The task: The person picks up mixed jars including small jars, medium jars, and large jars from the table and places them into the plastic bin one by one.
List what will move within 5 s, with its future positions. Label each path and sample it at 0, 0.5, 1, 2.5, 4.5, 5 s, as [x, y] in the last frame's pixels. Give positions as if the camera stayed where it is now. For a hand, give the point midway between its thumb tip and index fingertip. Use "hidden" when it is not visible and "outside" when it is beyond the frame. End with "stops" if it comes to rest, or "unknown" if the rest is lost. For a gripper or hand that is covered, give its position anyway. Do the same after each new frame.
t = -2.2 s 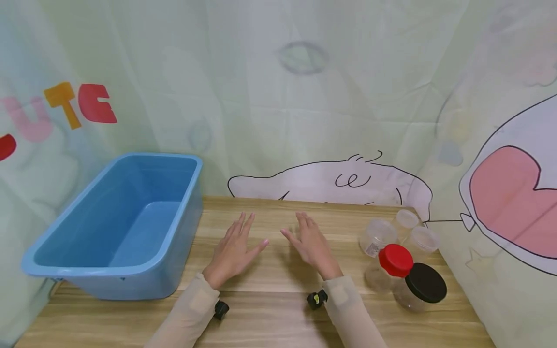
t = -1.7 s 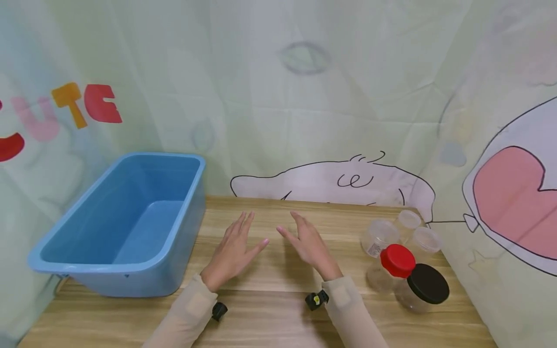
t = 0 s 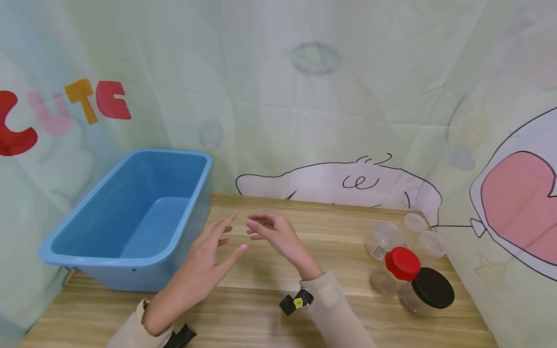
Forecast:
left hand: [233, 226] [205, 220] [177, 215] [69, 200] unknown
right hand: [238, 218] [220, 219] [207, 222] [179, 225] [172, 228] [172, 228]

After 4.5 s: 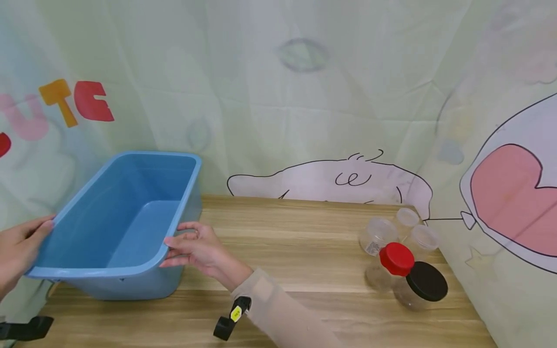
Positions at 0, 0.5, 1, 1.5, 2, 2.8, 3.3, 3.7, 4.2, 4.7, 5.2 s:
blue plastic bin: [125, 221] [126, 221] [126, 221] [128, 221] [128, 222] [132, 223] [134, 224] [137, 224] stops
right hand: [161, 234] [161, 234] [161, 234] [163, 234] [164, 234] [167, 235] [170, 237] [173, 237] stops

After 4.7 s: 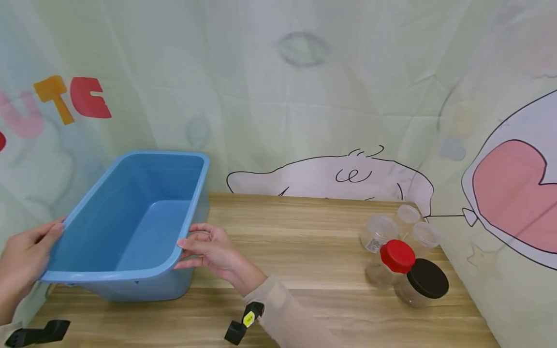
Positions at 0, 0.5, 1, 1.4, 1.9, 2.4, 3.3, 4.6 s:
blue plastic bin: [135, 222] [138, 222] [139, 224] [141, 225] [145, 226] [147, 226] [152, 228] [158, 230]
left hand: [53, 219] [55, 220] [58, 220] [60, 221] [64, 220] [68, 221] [73, 223] [80, 224]
right hand: [174, 235] [173, 238] [175, 239] [179, 239] [182, 240] [184, 241] [190, 244] [197, 247]

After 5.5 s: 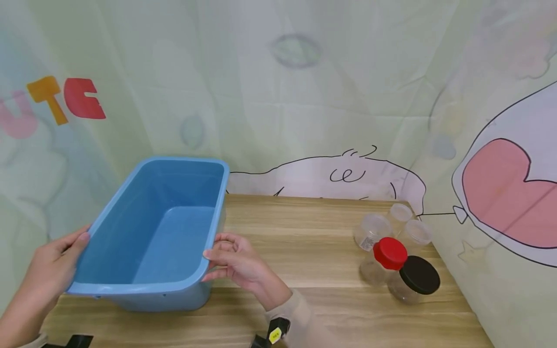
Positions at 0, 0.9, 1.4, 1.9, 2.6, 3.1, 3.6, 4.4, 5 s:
blue plastic bin: [158, 231] [164, 232] [169, 232] [175, 232] [180, 233] [183, 234] [185, 234] [190, 235] [194, 235]
left hand: [81, 226] [89, 228] [94, 227] [102, 229] [108, 228] [112, 229] [116, 229] [121, 229] [126, 231]
right hand: [197, 246] [204, 247] [209, 249] [214, 250] [219, 252] [222, 252] [226, 253] [232, 253] [238, 253]

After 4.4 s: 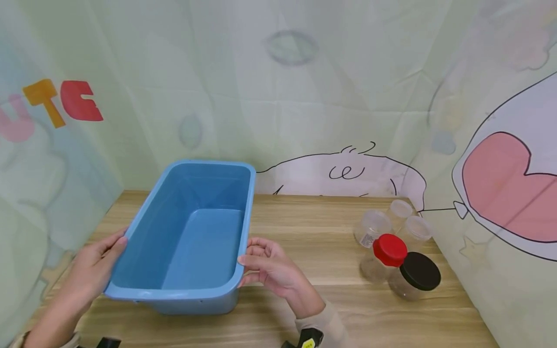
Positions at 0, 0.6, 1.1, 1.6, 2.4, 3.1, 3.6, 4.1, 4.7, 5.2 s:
blue plastic bin: [188, 235] [192, 235] [195, 236] [198, 237] [204, 238] [206, 238] [212, 238] [217, 239] [222, 238] [228, 237]
left hand: [120, 231] [125, 233] [129, 234] [132, 234] [138, 235] [141, 234] [147, 235] [152, 234] [158, 234] [165, 233]
right hand: [230, 253] [237, 252] [240, 253] [243, 254] [250, 255] [252, 256] [257, 255] [262, 256] [267, 256] [273, 254]

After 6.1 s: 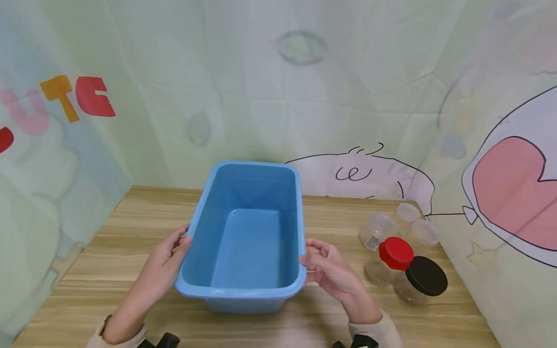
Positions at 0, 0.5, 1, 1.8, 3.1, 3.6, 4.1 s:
blue plastic bin: [245, 234] [252, 234] [256, 234] [263, 234] [273, 234] [276, 235] [279, 235]
left hand: [182, 228] [192, 227] [195, 228] [200, 229] [210, 229] [214, 229] [217, 229]
right hand: [287, 252] [295, 252] [297, 251] [303, 251] [314, 252] [317, 251] [321, 252]

